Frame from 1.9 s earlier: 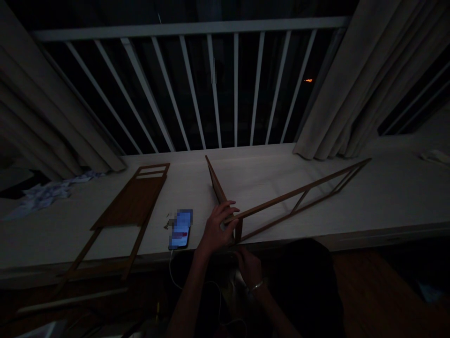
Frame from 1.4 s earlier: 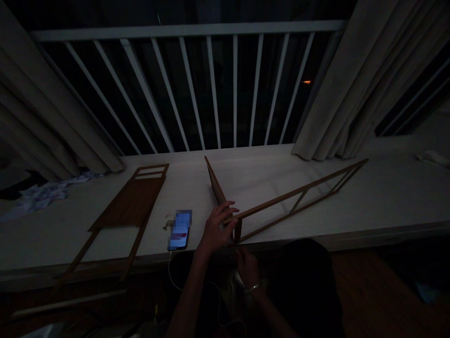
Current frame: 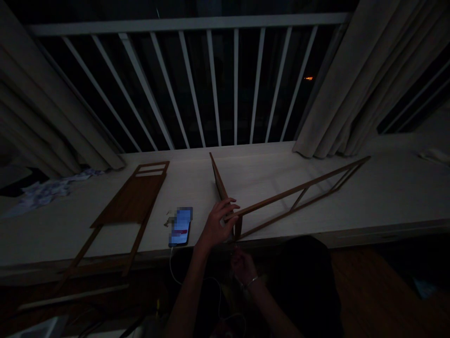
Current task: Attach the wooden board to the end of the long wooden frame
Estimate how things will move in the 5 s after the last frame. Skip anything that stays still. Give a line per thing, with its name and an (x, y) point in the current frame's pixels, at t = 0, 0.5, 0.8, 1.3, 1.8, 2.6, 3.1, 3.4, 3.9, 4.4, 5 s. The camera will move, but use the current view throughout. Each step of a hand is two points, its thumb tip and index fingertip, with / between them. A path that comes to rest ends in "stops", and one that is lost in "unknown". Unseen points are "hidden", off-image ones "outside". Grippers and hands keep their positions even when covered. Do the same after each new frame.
right hand: (236, 249)/(238, 249) (238, 245)/(235, 251) (236, 246)/(233, 258) (236, 248)/(238, 252) (235, 248)/(236, 254) (236, 244)/(236, 255) (238, 246)/(241, 252) (238, 244)/(236, 251) (237, 247)/(236, 248) (239, 240)/(236, 252) (238, 243)/(236, 248)

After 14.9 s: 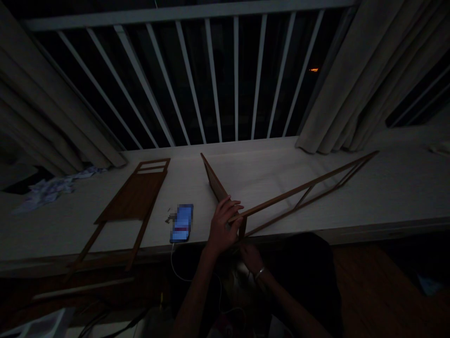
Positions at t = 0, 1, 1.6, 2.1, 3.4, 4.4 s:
right hand: (238, 245)/(240, 253) (238, 247)/(240, 252) (241, 243)/(243, 248) (246, 238)/(243, 251) (242, 243)/(247, 244) (243, 241)/(238, 245)

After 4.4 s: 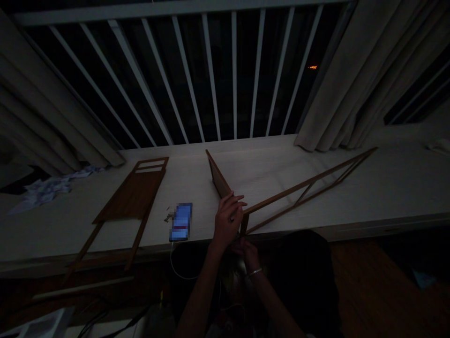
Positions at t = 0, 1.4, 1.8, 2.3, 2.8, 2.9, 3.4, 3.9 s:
long open wooden frame: (304, 192) (304, 192) (303, 192) (302, 192) (297, 187) stops
right hand: (243, 239)/(237, 243) (242, 244)/(238, 245) (242, 243)/(238, 244) (241, 242)/(240, 246) (241, 243)/(240, 244) (241, 244)/(239, 246) (240, 244)/(237, 248) (244, 250)/(240, 242)

